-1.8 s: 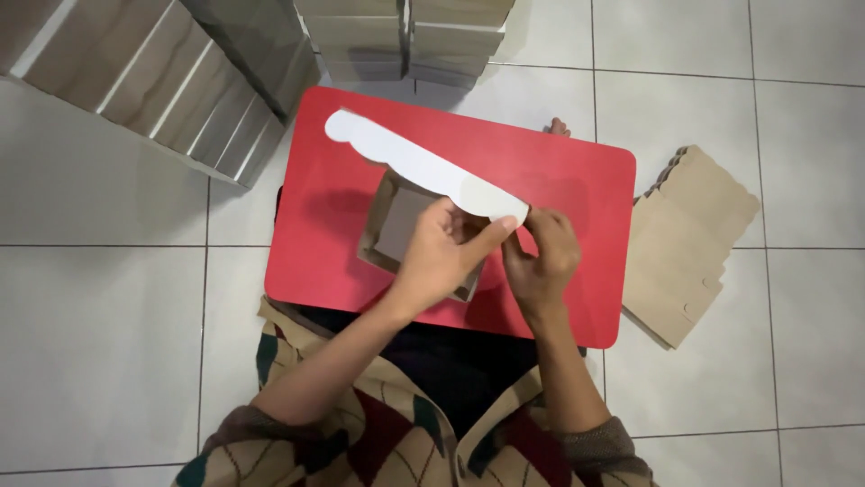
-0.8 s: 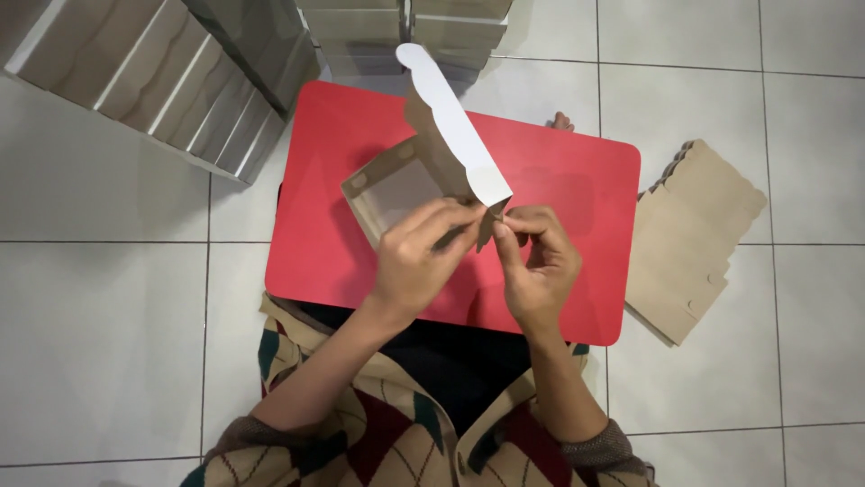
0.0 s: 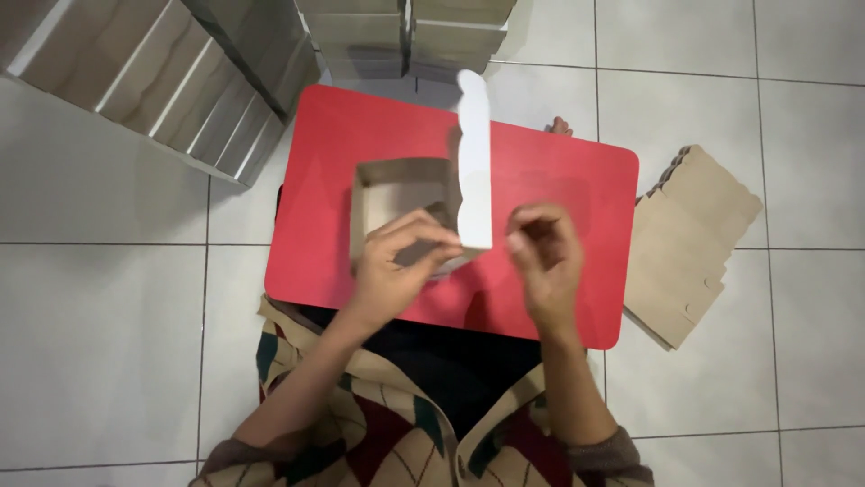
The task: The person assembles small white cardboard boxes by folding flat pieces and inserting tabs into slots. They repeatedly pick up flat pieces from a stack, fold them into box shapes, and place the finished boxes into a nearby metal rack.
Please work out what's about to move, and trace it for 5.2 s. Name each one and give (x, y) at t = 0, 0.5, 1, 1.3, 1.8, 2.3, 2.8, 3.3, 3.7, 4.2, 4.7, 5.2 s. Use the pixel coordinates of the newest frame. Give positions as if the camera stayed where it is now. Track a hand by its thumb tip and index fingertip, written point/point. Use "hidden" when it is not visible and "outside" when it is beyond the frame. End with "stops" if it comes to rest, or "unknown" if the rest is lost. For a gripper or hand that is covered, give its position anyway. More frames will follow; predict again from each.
white cardboard box: (426, 196) (478, 214) (520, 243) (521, 243) (525, 242) (524, 239) (530, 235) (527, 231) (508, 165) (506, 171) (492, 200) (494, 206)
left hand: (463, 249)/(461, 243) (386, 253)/(401, 259) (467, 286)/(453, 277) (469, 277)/(466, 254) (469, 306)/(482, 264) (475, 312)/(484, 261) (473, 316)/(475, 237) (478, 306)/(476, 238) (461, 152)/(462, 113) (441, 146)/(449, 103) (420, 222)/(437, 197) (441, 262)/(465, 198)
right hand: (510, 230)/(522, 218) (559, 188)/(560, 197) (488, 295)/(491, 290) (494, 296)/(486, 297) (497, 280)/(487, 276) (494, 270)/(491, 277) (488, 275)/(485, 275) (504, 249)/(497, 232) (485, 295)/(558, 217) (593, 158)/(600, 102) (559, 227)/(557, 215) (528, 257)/(535, 242)

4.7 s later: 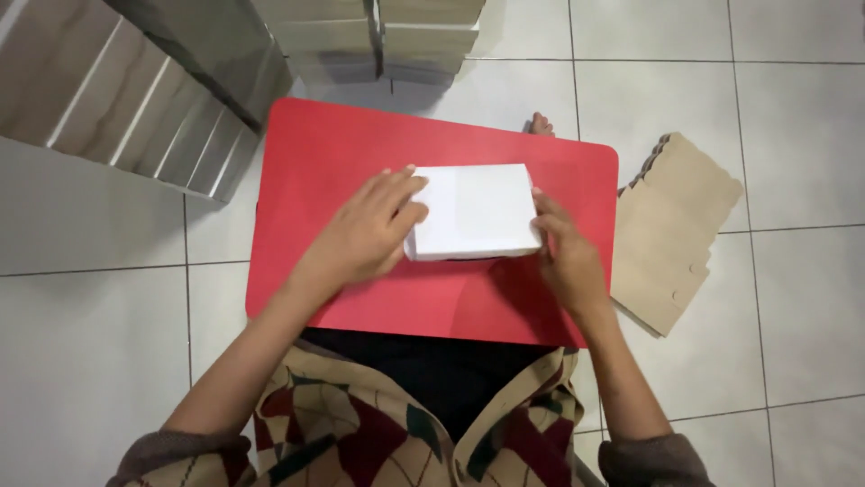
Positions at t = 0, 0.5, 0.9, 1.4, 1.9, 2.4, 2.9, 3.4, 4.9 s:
white cardboard box: (473, 211) (476, 215) (480, 206) (483, 197) (472, 194) (470, 185) outside outside hidden
left hand: (402, 237)/(418, 212) (425, 276)/(446, 211) (434, 273)/(469, 207) (479, 269)/(467, 202) (457, 214)/(430, 161) (437, 234)/(407, 181) outside outside (453, 42)/outside
right hand: (543, 233)/(539, 223) (514, 263)/(520, 247) (526, 240)/(534, 225) (551, 243)/(558, 212) (528, 203)/(525, 174) (532, 203)/(526, 198) outside outside (515, 85)/(525, 28)

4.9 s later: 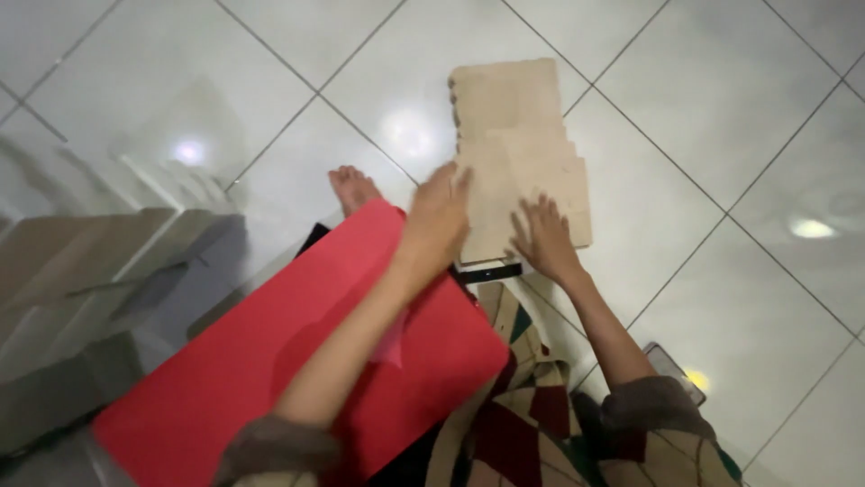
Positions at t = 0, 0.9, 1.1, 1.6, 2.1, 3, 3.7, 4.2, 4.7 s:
white and brown cardboard box blank: (516, 160) (564, 343) (632, 361) (651, 357) (694, 352) (464, 366) (437, 335) (441, 332) (432, 343)
left hand: (463, 217)/(468, 169) (521, 432)/(540, 385) (574, 429)/(599, 403) (599, 416)/(604, 405) (701, 422)/(696, 417) outside/(415, 436) (406, 406)/(403, 370) (391, 412)/(387, 363) (366, 431)/(352, 367)
right hand: (511, 239)/(521, 199) (547, 442)/(548, 405) (569, 454)/(592, 412) (601, 436)/(610, 412) (680, 448)/(676, 450) (483, 485)/(450, 447) (451, 406)/(466, 360) (466, 398)/(504, 364) (479, 434)/(487, 427)

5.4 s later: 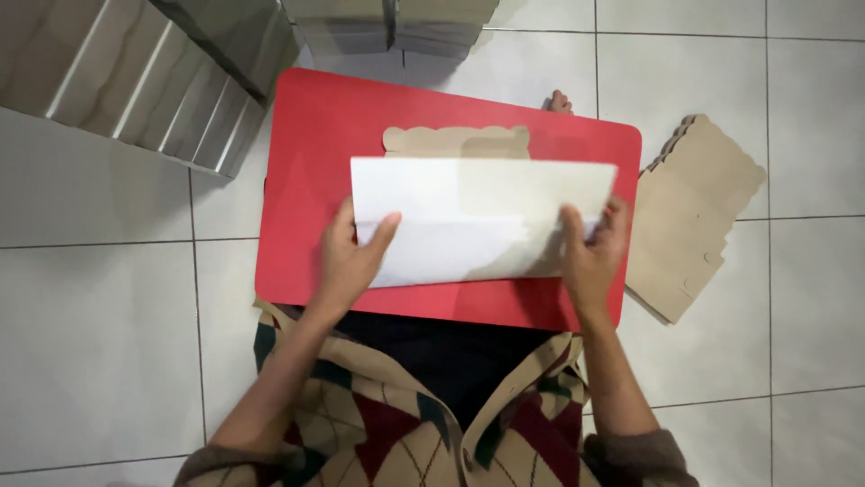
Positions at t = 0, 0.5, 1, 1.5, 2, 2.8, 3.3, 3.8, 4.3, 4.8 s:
white and brown cardboard box blank: (473, 214) (459, 210) (457, 208) (458, 213) (460, 215) (464, 219) (510, 165) (466, 186) (465, 193) (469, 183)
left hand: (404, 220)/(384, 204) (445, 222)/(446, 179) (411, 201)/(426, 170) (433, 162)/(447, 139) (451, 193)/(430, 150) (405, 223)/(362, 175) (412, 163)/(381, 132) (425, 305)/(441, 290) (424, 315)/(422, 313) (421, 278)/(414, 263)
right hand: (566, 207)/(592, 195) (492, 217)/(495, 181) (510, 220)/(506, 180) (500, 199)/(485, 134) (493, 194)/(503, 159) (541, 219)/(589, 192) (591, 259)/(614, 269) (441, 338)/(456, 312) (497, 301)/(494, 286) (562, 237)/(578, 231)

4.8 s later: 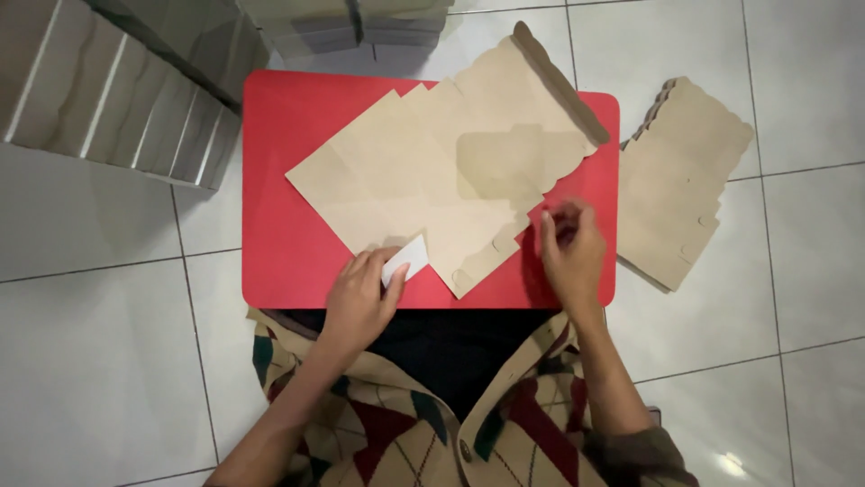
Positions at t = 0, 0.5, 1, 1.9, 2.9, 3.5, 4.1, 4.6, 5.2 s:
white and brown cardboard box blank: (443, 169) (445, 168) (414, 169) (446, 142) (430, 159) (427, 162) (410, 158) (432, 152) (418, 192)
left hand: (405, 270)/(397, 256) (423, 271)/(429, 252) (455, 231)/(457, 203) (493, 202)/(486, 193) (487, 183)/(472, 184) (465, 217)/(467, 187) (473, 199)/(468, 187) (471, 225)/(472, 204) (488, 236)/(436, 202)
right hand: (544, 214)/(559, 207) (541, 186)/(565, 169) (481, 203)/(489, 210) (530, 176)/(490, 220) (538, 193)/(539, 210) (520, 181)/(517, 208) (494, 188)/(502, 175) (471, 207)/(542, 146) (476, 209)/(530, 184)

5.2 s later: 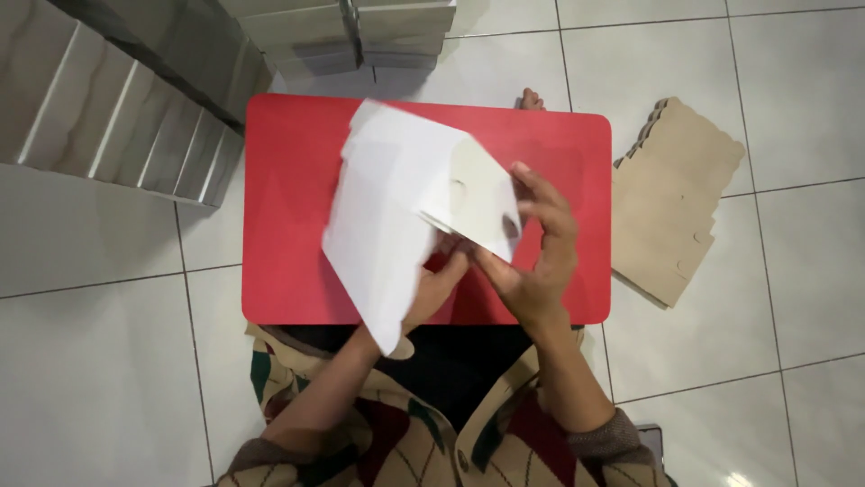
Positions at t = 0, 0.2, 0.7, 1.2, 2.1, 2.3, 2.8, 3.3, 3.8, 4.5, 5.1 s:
white and brown cardboard box blank: (412, 210) (411, 206) (400, 206) (402, 201) (400, 206) (403, 203) (404, 185) (406, 184) (399, 184) (405, 179) (417, 171)
left hand: (481, 252)/(431, 219) (478, 238)/(477, 226) (467, 230)/(465, 200) (484, 227)/(485, 225) (471, 235)/(477, 238) (468, 233)/(474, 224) (457, 227)/(457, 235) (460, 227)/(468, 214) (467, 227)/(466, 225) (471, 224)/(472, 213) (477, 226)/(478, 210)
right hand: (467, 226)/(518, 202) (474, 222)/(493, 223) (485, 220)/(488, 220) (487, 218)/(491, 217) (482, 222)/(486, 221) (483, 219)/(491, 213) (480, 203)/(493, 221) (467, 203)/(488, 219) (478, 208)/(488, 205) (492, 206)/(509, 202) (483, 202)/(520, 212)

